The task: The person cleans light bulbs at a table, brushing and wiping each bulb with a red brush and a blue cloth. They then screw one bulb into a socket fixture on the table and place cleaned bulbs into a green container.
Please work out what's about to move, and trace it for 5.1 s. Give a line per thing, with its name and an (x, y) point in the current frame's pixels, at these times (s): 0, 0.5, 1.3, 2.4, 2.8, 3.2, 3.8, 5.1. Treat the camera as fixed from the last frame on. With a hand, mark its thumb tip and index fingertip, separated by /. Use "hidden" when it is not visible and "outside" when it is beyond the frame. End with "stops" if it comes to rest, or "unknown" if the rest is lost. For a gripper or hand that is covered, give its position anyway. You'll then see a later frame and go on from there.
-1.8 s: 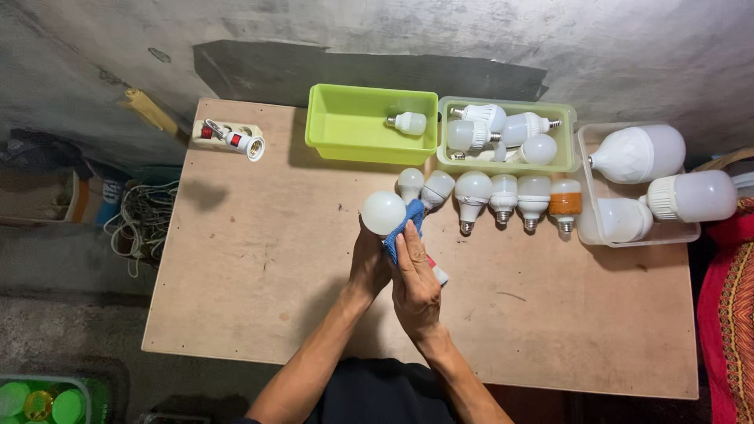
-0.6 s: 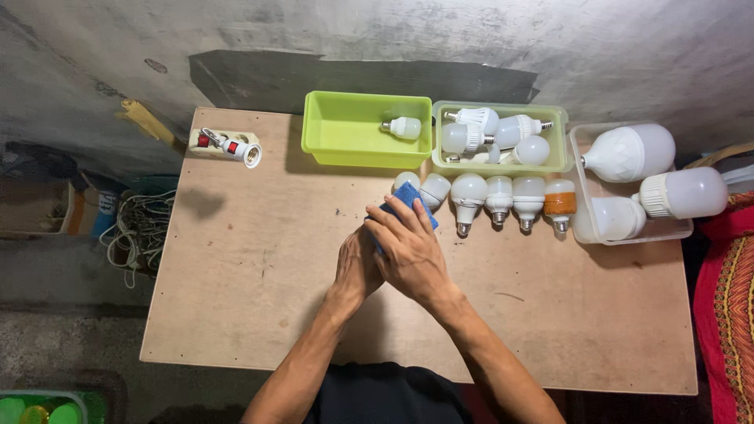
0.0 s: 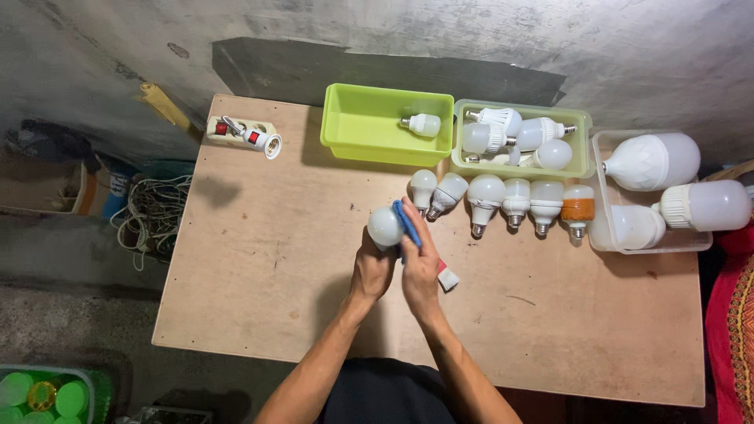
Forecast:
white LED bulb: (385, 226) (385, 219) (312, 228) (313, 164) (317, 164) (316, 167) (312, 172) (304, 172)
blue cloth: (408, 223) (355, 221) (345, 250) (341, 241) stops
white bulb socket with red switch: (263, 141) (263, 141) (263, 141) (252, 137) (249, 137) (247, 139) (249, 144) (250, 147)
left hand: (395, 239)/(384, 225) (374, 254)/(366, 233) (297, 227)/(306, 209) (282, 148)/(297, 155) (278, 148)/(294, 154) (278, 148)/(294, 155) (278, 152)/(294, 158) (279, 153)/(295, 163)
right hand: (404, 239)/(404, 207) (338, 252)/(324, 219) (335, 227)/(339, 206) (342, 160)/(346, 155) (348, 163)/(343, 169) (343, 170)/(346, 166) (339, 167)/(335, 186) (312, 168)/(321, 169)

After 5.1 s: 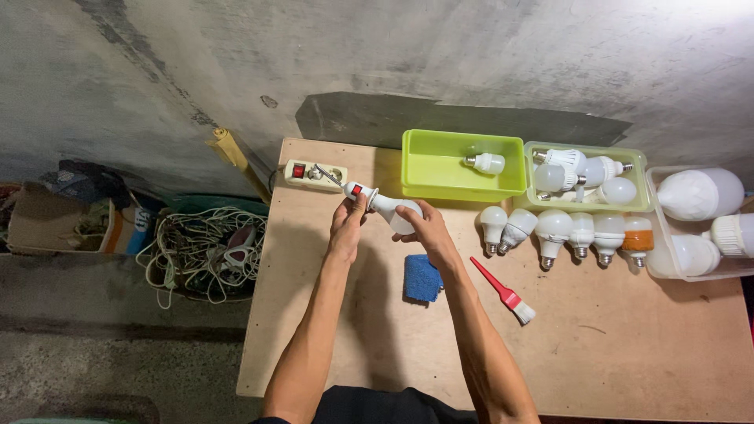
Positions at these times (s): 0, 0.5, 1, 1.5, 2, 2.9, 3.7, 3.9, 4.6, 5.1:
right hand: (401, 208)/(398, 207) (400, 205)/(402, 201) (357, 186)/(368, 191) (358, 186)/(371, 190) (362, 185)/(373, 189) (362, 185)/(369, 191) (357, 188)/(371, 194) (358, 184)/(369, 190) (395, 228)/(418, 189) (405, 221)/(417, 197)

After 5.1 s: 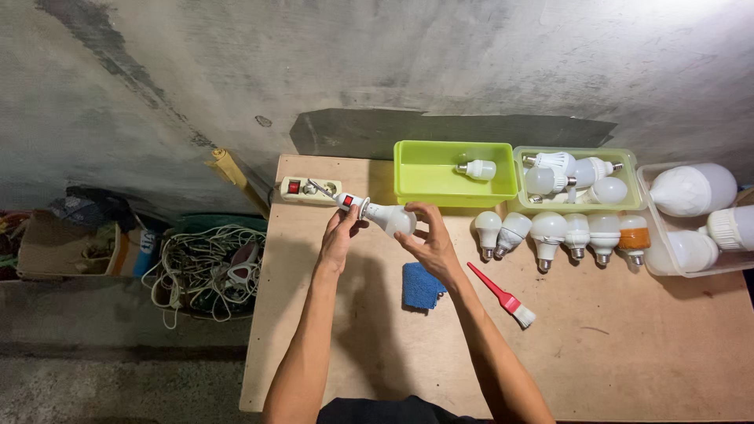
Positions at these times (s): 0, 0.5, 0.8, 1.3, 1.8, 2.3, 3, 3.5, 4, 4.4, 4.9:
white LED bulb: (394, 219) (391, 222) (390, 224) (390, 227) (457, 227) (479, 181) (468, 190) (480, 195) stops
small white LED bulb: (487, 232) (487, 232) (487, 232) (487, 232) (487, 232) (487, 232) (487, 232) (487, 232) (487, 232) (484, 239) (473, 250)
red brush: (504, 298) (504, 298) (504, 298) (504, 298) (504, 298) (504, 298) (504, 298) (504, 298) (536, 301) stops
left hand: (354, 205)/(365, 208) (354, 205)/(364, 208) (354, 206)/(363, 208) (355, 206)/(363, 210) (361, 224)/(368, 221) (463, 183)/(468, 169) (459, 193)/(460, 183) (469, 174)/(467, 167) (493, 269)/(477, 257) (492, 257)/(467, 247) (473, 263)/(448, 253)
right hand: (398, 229)/(410, 205) (408, 216)/(398, 214) (403, 220)/(398, 214) (404, 224)/(403, 214) (457, 238)/(462, 220) (483, 197)/(486, 167) (481, 197)/(479, 178) (521, 163)/(517, 157) (518, 280)/(515, 274) (507, 313)/(509, 295) (515, 306)/(517, 299)

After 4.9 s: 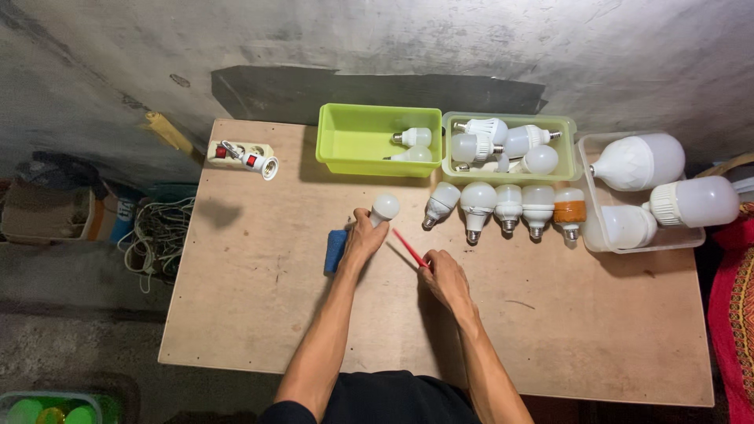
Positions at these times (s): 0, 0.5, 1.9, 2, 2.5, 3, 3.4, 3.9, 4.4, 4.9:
small white LED bulb: (384, 210) (395, 236) (394, 230) (394, 235) (392, 242) (393, 240) (400, 241) (386, 227) (392, 231) (396, 231)
red brush: (415, 254) (431, 232) (442, 226) (434, 231) (453, 227) (443, 234) (442, 231) (447, 244) (445, 238) (455, 235)
left hand: (385, 223)/(366, 214) (401, 255)/(390, 239) (402, 249)/(398, 242) (404, 252)/(393, 236) (406, 259)/(389, 241) (409, 255)/(394, 241) (411, 258)/(394, 235) (400, 240)/(378, 212) (410, 240)/(384, 207) (412, 239)/(396, 216)
right hand: (422, 268)/(427, 261) (421, 228)/(427, 223) (436, 226)/(430, 217) (427, 230)/(422, 222) (441, 224)/(440, 213) (433, 236)/(426, 228) (429, 236)/(423, 227) (433, 243)/(429, 230) (447, 237)/(437, 228) (453, 232)/(448, 226)

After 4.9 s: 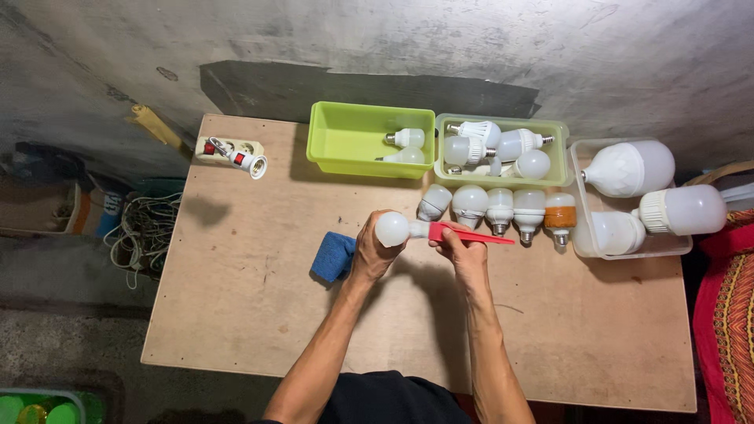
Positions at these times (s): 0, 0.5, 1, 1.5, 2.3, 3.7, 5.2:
red brush: (450, 233) (458, 228) (453, 236) (423, 251) (419, 222) (417, 262) (432, 236)
left hand: (407, 238)/(391, 214) (406, 239)/(386, 208) (398, 235)/(379, 213) (401, 233)/(385, 214) (391, 246)/(389, 223) (405, 244)/(384, 213) (386, 242)/(377, 215)
right hand: (448, 230)/(443, 225) (455, 225)/(452, 215) (441, 230)/(439, 216) (411, 248)/(408, 231) (413, 231)/(404, 211) (401, 259)/(387, 242) (422, 228)/(425, 214)

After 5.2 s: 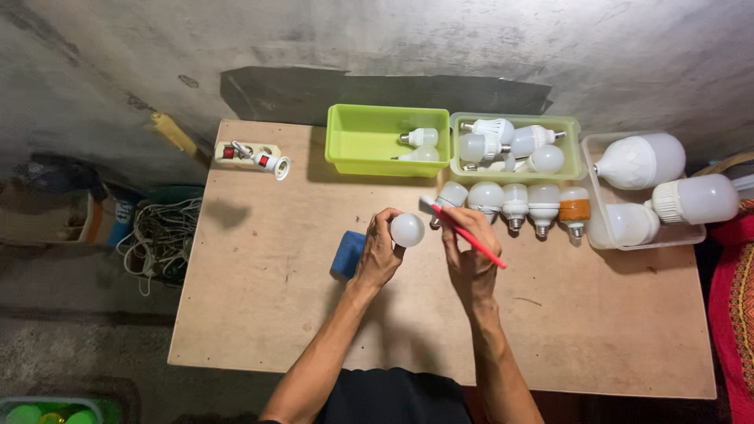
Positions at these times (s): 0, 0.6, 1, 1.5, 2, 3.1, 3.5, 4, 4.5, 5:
small white LED bulb: (406, 230) (373, 238) (363, 238) (357, 234) (367, 248) (359, 237) (356, 233) (368, 238) (360, 238) (362, 241)
red brush: (457, 230) (409, 254) (400, 249) (405, 232) (397, 234) (404, 228) (414, 228) (407, 231) (401, 259) (416, 228)
left hand: (404, 240)/(396, 214) (385, 249)/(370, 219) (376, 251)/(364, 228) (365, 251)/(353, 226) (369, 264)/(363, 230) (356, 243)/(366, 230) (350, 237)/(353, 223) (362, 255)/(360, 231) (371, 259)/(357, 226) (374, 259)/(363, 227)
right hand: (446, 222)/(449, 209) (395, 257)/(387, 245) (387, 250)/(384, 238) (394, 234)/(397, 220) (382, 236)/(379, 225) (395, 228)/(392, 222) (405, 227)/(407, 220) (396, 232)/(393, 220) (387, 266)/(379, 251) (411, 228)/(406, 221)

